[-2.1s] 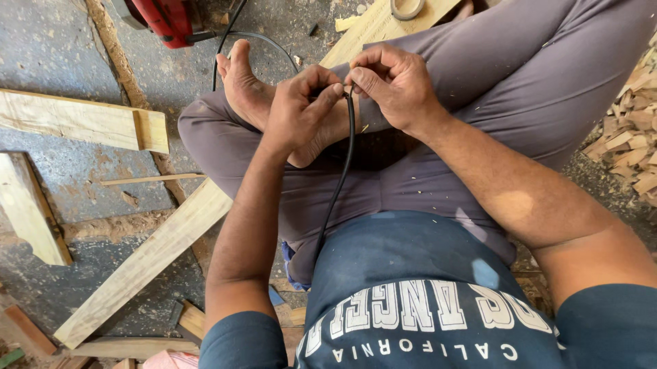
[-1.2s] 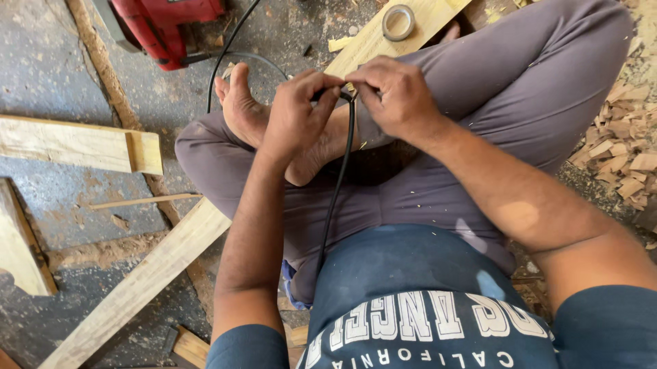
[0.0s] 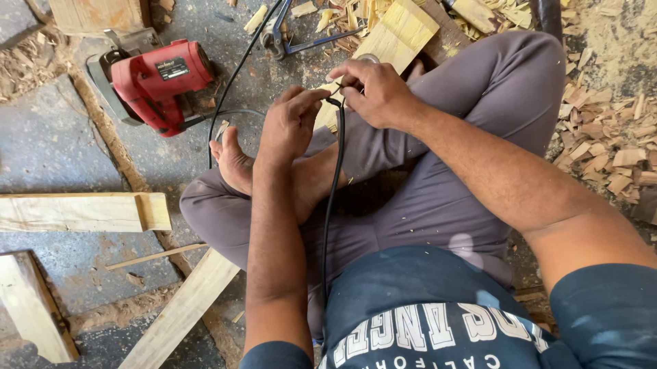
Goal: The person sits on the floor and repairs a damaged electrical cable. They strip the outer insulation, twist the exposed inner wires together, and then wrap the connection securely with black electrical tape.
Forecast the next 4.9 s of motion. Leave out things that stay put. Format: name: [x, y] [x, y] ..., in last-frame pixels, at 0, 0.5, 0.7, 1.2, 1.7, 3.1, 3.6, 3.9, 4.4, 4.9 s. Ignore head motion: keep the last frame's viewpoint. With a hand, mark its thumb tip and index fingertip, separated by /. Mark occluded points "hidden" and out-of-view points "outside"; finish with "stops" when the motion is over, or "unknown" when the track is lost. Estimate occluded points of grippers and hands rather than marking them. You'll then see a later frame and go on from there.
black electrical cable: [340, 159] [339, 162] [339, 159] [333, 158] [330, 154] [328, 144] [329, 138] [330, 138] [336, 144] [338, 150]
left hand: [319, 102]/[327, 91] [321, 99]/[322, 92] [321, 99]/[318, 96] [306, 103]/[311, 103] [306, 73]/[309, 76] [308, 58]/[312, 63] [315, 73]/[317, 80] [314, 76]/[316, 82] [321, 82]/[324, 89] [326, 82]/[329, 85]
right hand: [347, 88]/[337, 78] [338, 89]/[329, 78] [336, 88]/[326, 74] [326, 89]/[316, 76] outside outside outside outside outside outside

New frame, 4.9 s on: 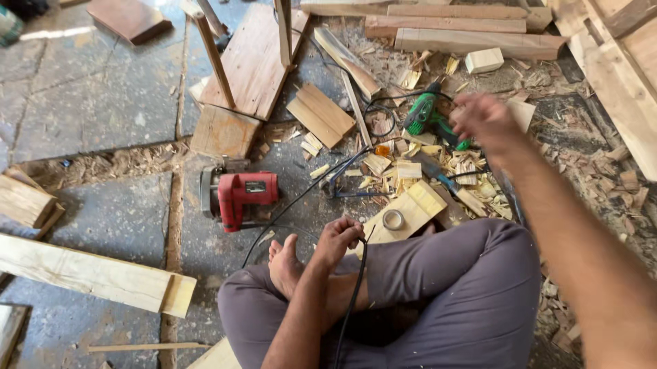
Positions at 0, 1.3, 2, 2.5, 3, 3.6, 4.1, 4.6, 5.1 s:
black electrical cable: [359, 282] [353, 274] [342, 285] [342, 294] [339, 289] [338, 293] [338, 291] [341, 297] [343, 297]
wooden-handled chisel: [451, 184] [458, 148] [373, 288] [370, 290] [372, 289] [373, 290] [372, 290] [375, 294] [378, 294]
left hand: [360, 226]/[362, 228] [353, 216]/[356, 209] [339, 213]/[343, 206] [339, 217]/[342, 211] [339, 219]/[341, 214] [334, 225]/[338, 217] [330, 224]/[337, 216] [330, 228]/[334, 222] [335, 228]/[336, 223]
right hand: [453, 113]/[456, 98] [450, 141]/[456, 131] [365, 272]/[364, 247] [361, 274]/[362, 248] [362, 272]/[364, 248] [362, 274]/[364, 248] stops

